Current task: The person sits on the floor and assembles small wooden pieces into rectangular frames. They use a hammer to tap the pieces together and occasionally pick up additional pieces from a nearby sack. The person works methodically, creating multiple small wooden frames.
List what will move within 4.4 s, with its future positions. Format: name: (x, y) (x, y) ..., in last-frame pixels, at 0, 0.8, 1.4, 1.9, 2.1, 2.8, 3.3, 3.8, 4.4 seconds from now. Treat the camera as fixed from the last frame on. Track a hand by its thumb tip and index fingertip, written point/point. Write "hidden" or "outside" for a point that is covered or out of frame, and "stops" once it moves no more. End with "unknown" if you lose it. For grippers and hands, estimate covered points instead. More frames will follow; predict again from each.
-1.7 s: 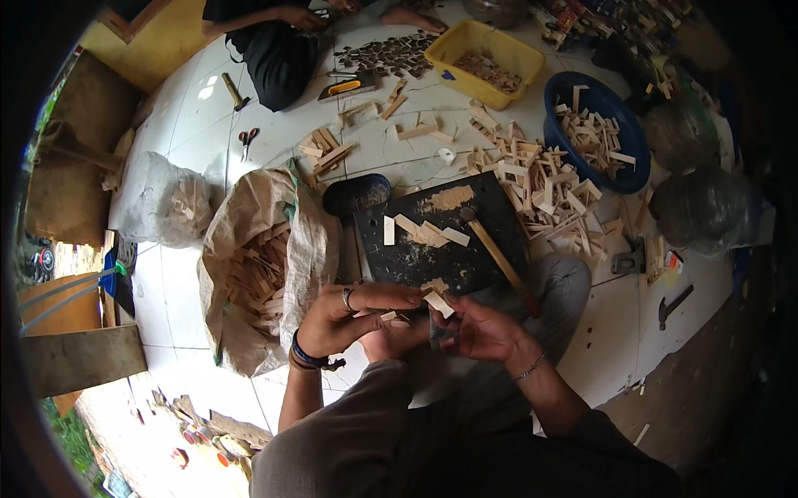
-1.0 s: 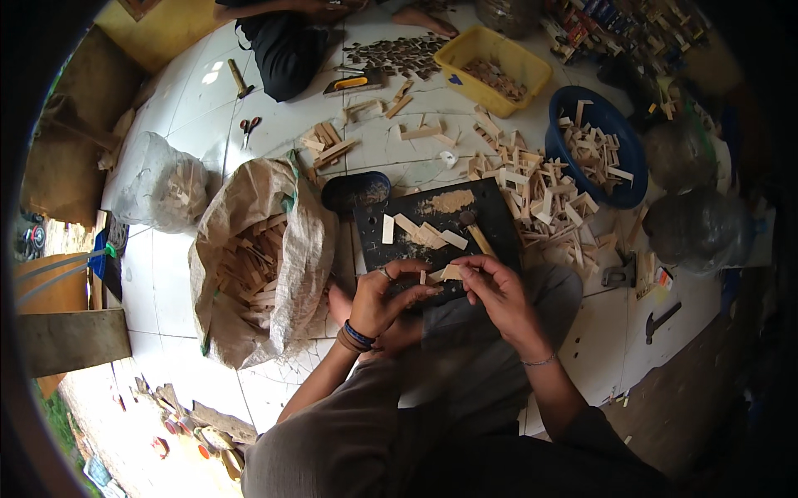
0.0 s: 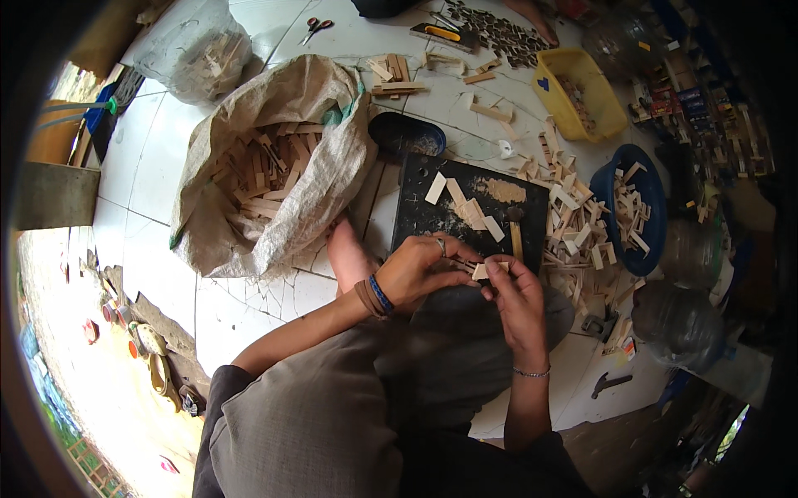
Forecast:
small flat wooden slat: (489, 270) (493, 270) (493, 268) (493, 268) (494, 268) (480, 266) (471, 263) stops
left hand: (467, 280)/(475, 257) (470, 287)/(476, 261) (470, 284)/(475, 262) (469, 283)/(476, 261) (468, 284)/(475, 261) (418, 229)/(433, 207) (412, 222)/(425, 210) (430, 245)/(438, 234) (445, 258)/(446, 251)
right hand: (491, 264)/(485, 259) (493, 263)/(489, 259) (497, 267)/(487, 264) (495, 266)/(485, 265) (493, 266)/(483, 265) (477, 264)/(467, 271) (468, 263)/(460, 268) stops

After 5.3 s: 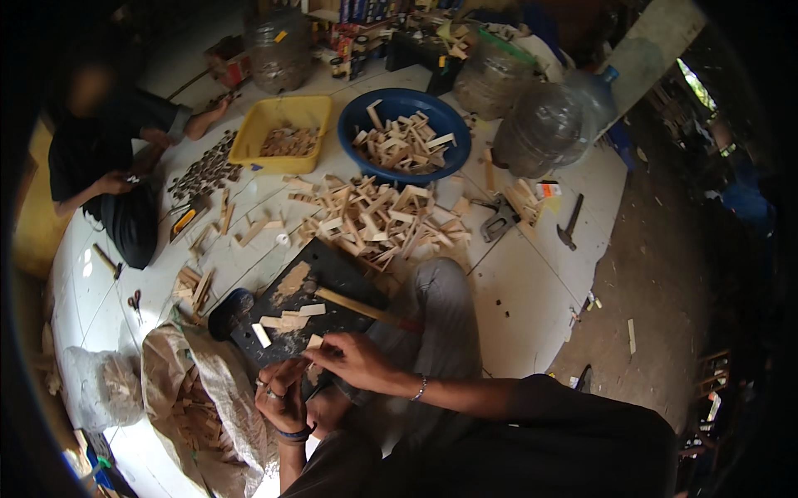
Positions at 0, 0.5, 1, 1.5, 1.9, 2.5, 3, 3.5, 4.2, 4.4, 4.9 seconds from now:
wooden-handled ball-peen hammer: (355, 306) (355, 306) (355, 306) (355, 306) (355, 306) (349, 301) (358, 291) (356, 354) (354, 353) (356, 345) (357, 352)
left hand: (300, 370)/(300, 366) (291, 369)/(290, 368) (299, 369)/(302, 364) (302, 367)/(298, 361) (302, 365)/(283, 359) (302, 363)/(283, 360) (307, 362)/(279, 362) (309, 363)/(284, 361) stops
right hand: (309, 354)/(319, 355) (300, 353)/(314, 355) (304, 349)/(314, 352) (311, 349)/(317, 352) (311, 348)/(320, 354) (351, 321)/(359, 305) (388, 310)/(386, 292) (413, 364)/(374, 348) stops

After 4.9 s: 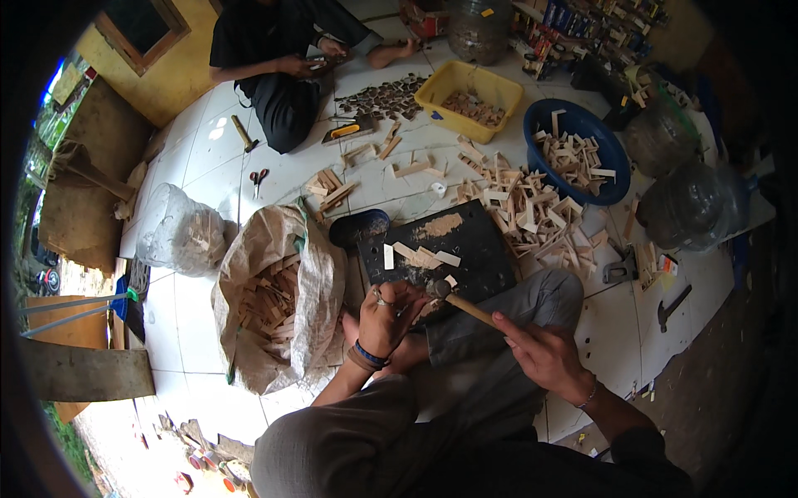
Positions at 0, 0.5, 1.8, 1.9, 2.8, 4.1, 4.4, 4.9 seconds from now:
wooden-handled ball-peen hammer: (474, 311) (478, 297) (459, 240) (460, 240) (460, 239) (453, 241) (455, 242) (467, 242)
left hand: (422, 301)/(407, 288) (423, 301)/(408, 289) (448, 311)/(442, 291) (448, 311)/(443, 290) (449, 312)/(443, 291) (448, 306)/(444, 296) stops
right hand: (513, 342)/(496, 313) (499, 331)/(499, 296) (461, 276)/(464, 288) (462, 276)/(464, 288) (462, 275)/(467, 286) (453, 280)/(464, 290) (453, 280)/(464, 290) (478, 279)/(483, 261)

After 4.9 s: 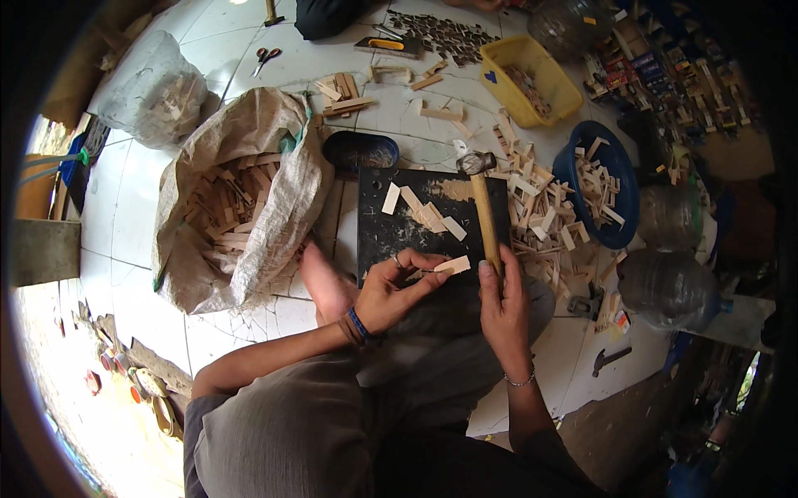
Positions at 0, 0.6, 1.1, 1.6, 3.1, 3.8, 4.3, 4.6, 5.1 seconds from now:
wooden-handled ball-peen hammer: (486, 222) (477, 302) (486, 297) (514, 308) (476, 218) (492, 277) (490, 299) (484, 245) (448, 236)
small flat wooden slat: (453, 265) (459, 262) (446, 267) (454, 266) (457, 270) (454, 266) (447, 268) (435, 254) (426, 250)
left hand: (439, 278)/(439, 271) (440, 278)/(438, 270) (440, 280)/(438, 274) (441, 279)/(439, 270) (446, 288)/(448, 264) (437, 284)/(438, 262) (435, 285)/(433, 264) (438, 281)/(420, 261) (427, 277)/(414, 263)
right hand: (483, 266)/(491, 248) (499, 347)/(498, 311) (506, 345)/(507, 310) (507, 346)/(515, 313) (465, 259)/(465, 272) (500, 322)/(509, 281) (496, 334)/(504, 302) (463, 287)/(462, 276) (427, 275)/(434, 264)

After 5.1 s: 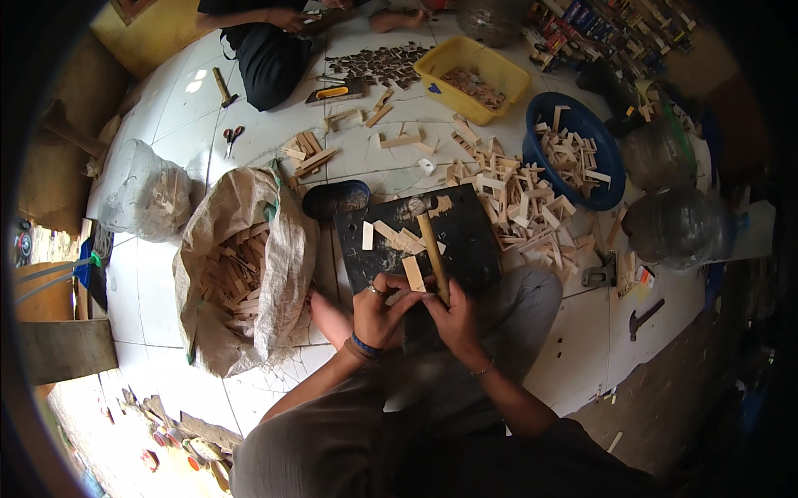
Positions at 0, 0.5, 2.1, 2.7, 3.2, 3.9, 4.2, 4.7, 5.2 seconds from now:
wooden-handled ball-peen hammer: (433, 253) (412, 249) (459, 289) (500, 285) (460, 303) (457, 305) (463, 296) (504, 292) (575, 300)
partly built wooden frame: (407, 291) (416, 283) (420, 277) stops
left hand: (420, 296)/(404, 287) (420, 293)/(418, 276) (428, 287)/(421, 263) (431, 287)/(418, 266) (431, 287)/(418, 268) (430, 287)/(413, 262) (427, 286)/(407, 257) (426, 284)/(404, 266) (428, 284)/(406, 271)
right hand: (424, 294)/(428, 282) (426, 288)/(425, 275) (504, 319)/(495, 283) (525, 330)/(517, 292) (519, 333)/(509, 298) (507, 337)/(492, 303) (511, 334)/(503, 298) (525, 333)/(531, 294) (543, 334)/(559, 298)

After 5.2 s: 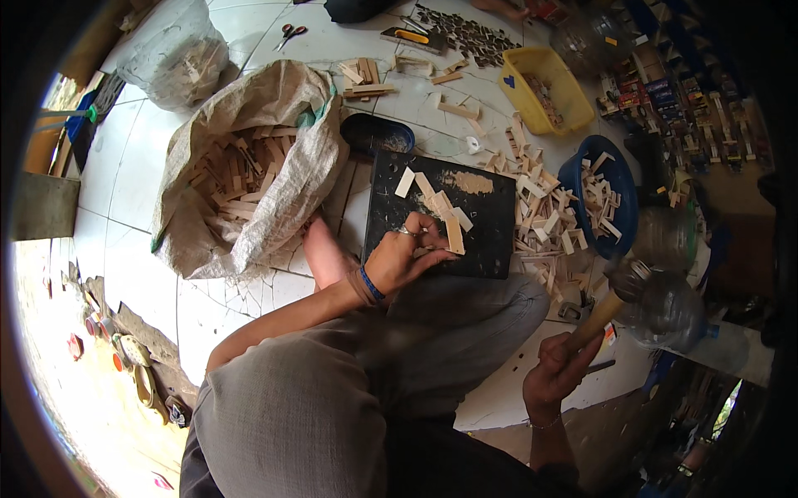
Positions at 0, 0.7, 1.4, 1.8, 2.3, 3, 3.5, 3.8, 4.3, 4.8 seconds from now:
wooden-handled ball-peen hammer: (596, 321) (492, 246) (492, 223) stops
small flat wooden slat: hidden (425, 281) (474, 245) hidden hidden hidden hidden hidden hidden hidden
partly built wooden frame: (445, 240) (430, 249) (462, 212) hidden hidden hidden hidden hidden hidden hidden
narrow wooden strip piece: hidden hidden hidden hidden hidden (370, 176) (389, 242) (391, 223) (383, 227) (384, 236)
small stack of wooden slats: (439, 204) (439, 204) (439, 204) (439, 204) (439, 204) (439, 204) (442, 207) (446, 220) (454, 229) (456, 239)
left hand: (445, 254)/(430, 233) (432, 239)/(429, 223) (397, 222)/(398, 219) (310, 176)/(313, 173) (254, 157)/(244, 157) (366, 191)/(374, 159) (412, 247)/(417, 222) (422, 232)/(420, 208) (426, 244)/(431, 223) (427, 257)/(432, 235)
right hand: (536, 343)/(569, 316) (492, 284)/(505, 262) (471, 249)/(476, 243) (554, 235)/(568, 225) (448, 249)/(456, 228) (445, 229)/(461, 215) (439, 222)/(451, 212) (443, 229)/(450, 219) (446, 250)/(456, 221) (451, 256)/(457, 230)

